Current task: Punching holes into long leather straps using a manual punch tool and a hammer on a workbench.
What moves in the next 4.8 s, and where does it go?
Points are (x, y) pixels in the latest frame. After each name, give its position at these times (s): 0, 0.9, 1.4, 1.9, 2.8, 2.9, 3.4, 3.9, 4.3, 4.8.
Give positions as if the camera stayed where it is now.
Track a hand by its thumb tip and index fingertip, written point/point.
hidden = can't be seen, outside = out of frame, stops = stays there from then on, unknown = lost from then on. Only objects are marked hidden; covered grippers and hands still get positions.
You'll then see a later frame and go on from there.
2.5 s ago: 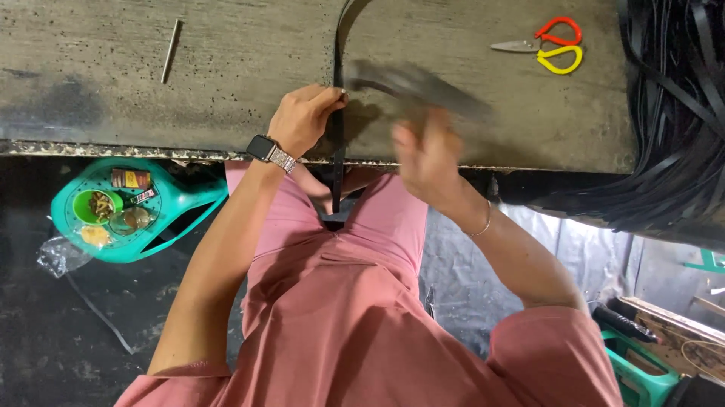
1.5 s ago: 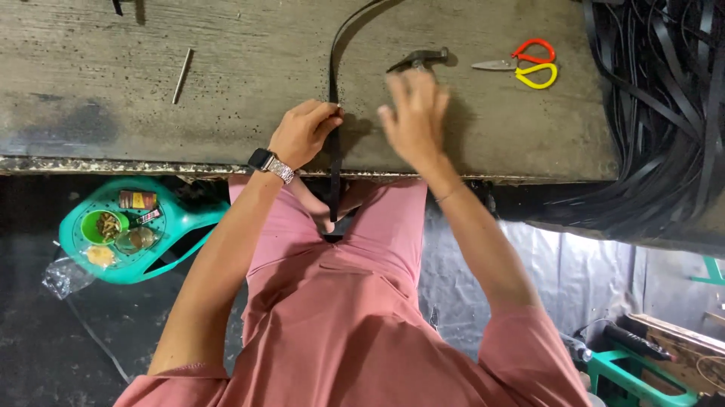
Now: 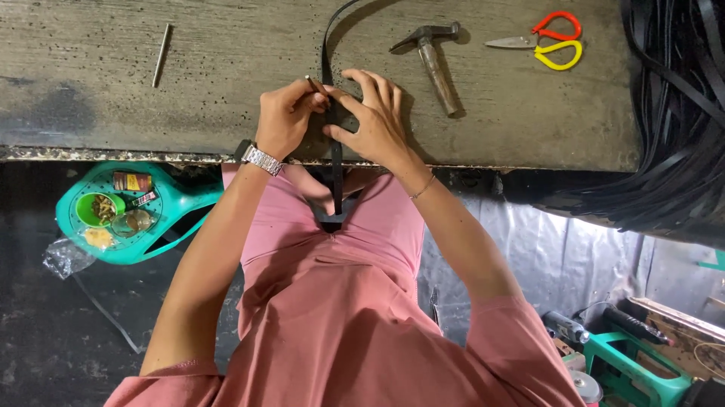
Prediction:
wooden-handled hammer: (434, 68) (437, 61) (410, 125) (379, 108) (430, 67) stops
thin metal hole punch: (319, 90) (330, 98) (331, 96) (338, 96) (328, 91) (323, 85) (292, 77) (313, 85) (315, 85) (321, 91)
left hand: (320, 92)/(322, 98) (330, 103)/(328, 102) (332, 103)/(329, 104) (334, 102)/(330, 104) (331, 91)/(330, 96) (326, 83)/(326, 91) (292, 68)/(296, 80) (314, 85)/(316, 89) (316, 85)/(321, 88) (319, 92)/(321, 96)
right hand: (323, 128)/(326, 89) (431, 77)/(447, 69) (383, 145)/(394, 133) (371, 128)/(392, 133) (330, 114)/(337, 106) (331, 113)/(339, 106) (327, 125)/(328, 98) (327, 123)/(325, 91) stops

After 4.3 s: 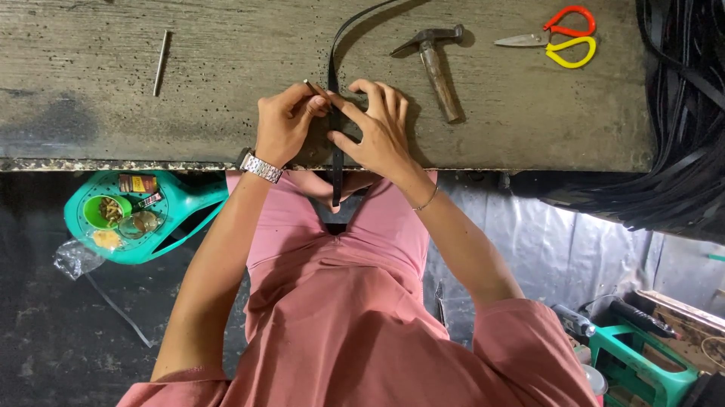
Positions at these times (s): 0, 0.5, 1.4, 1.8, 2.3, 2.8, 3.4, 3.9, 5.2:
wooden-handled hammer: (436, 71) (436, 71) (383, 119) (372, 126) (442, 63) (432, 75) stops
thin metal hole punch: (318, 94) (324, 98) (336, 104) (337, 105) (338, 106) (321, 89) (296, 90) (318, 98) (323, 99)
left hand: (319, 94)/(324, 97) (322, 100)/(325, 104) (335, 107)/(333, 109) (333, 107)/(332, 112) (337, 112)/(337, 104) (322, 90)/(328, 102) (294, 80)/(301, 90) (319, 96)/(320, 102) (313, 104)/(323, 111)
right hand: (329, 134)/(329, 97) (332, 133)/(331, 94) (380, 146)/(400, 150) (372, 150)/(396, 156) (437, 81)/(450, 70) (331, 120)/(336, 108) (331, 140)/(330, 106) (332, 148)/(328, 95) (331, 145)/(328, 95)

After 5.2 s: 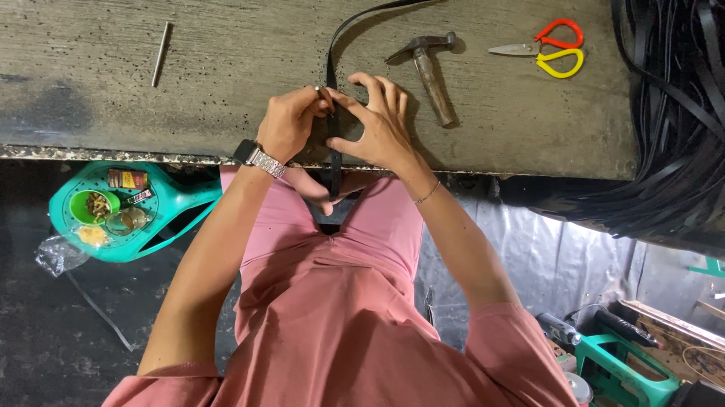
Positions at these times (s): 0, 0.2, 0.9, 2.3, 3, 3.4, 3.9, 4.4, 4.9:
wooden-handled hammer: (428, 78) (428, 78) (394, 117) (458, 143) (431, 82) stops
thin metal hole punch: (323, 97) (326, 100) (334, 108) (334, 107) (335, 106) (325, 94) (241, 59) (220, 77) (220, 77)
left hand: (313, 101)/(322, 109) (321, 103)/(321, 113) (337, 108)/(327, 116) (340, 109)/(328, 115) (337, 111)/(335, 108) (327, 91)/(330, 99) (248, 55)/(243, 59) (336, 134)/(323, 127) (327, 129)/(328, 122)
right hand: (329, 142)/(328, 92) (342, 135)/(349, 79) (390, 146)/(407, 138) (399, 151)/(413, 155) (392, 112)/(404, 78) (329, 123)/(340, 110) (326, 129)/(339, 90) (348, 115)/(337, 101) (346, 124)/(340, 112)

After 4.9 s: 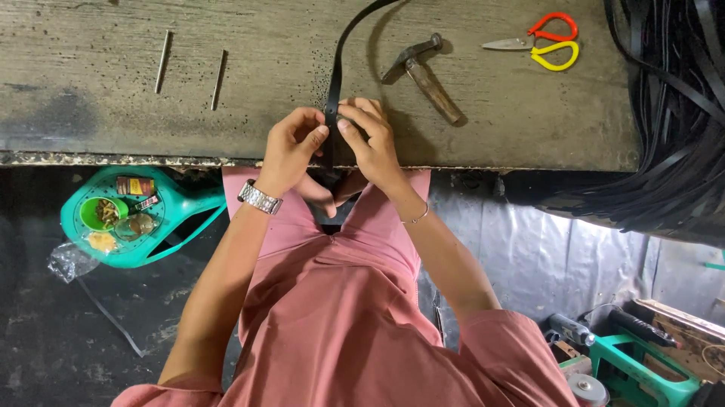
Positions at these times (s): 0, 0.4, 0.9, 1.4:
long black leather strap: (335, 84) (346, 86) (354, 89) (376, 84)
left hand: (324, 129)/(325, 121) (338, 145)/(334, 121) (344, 168)/(347, 123) (340, 173)/(351, 157)
right hand: (342, 122)/(335, 111) (346, 122)/(334, 111) (356, 114)/(341, 100) (379, 92)/(369, 74)

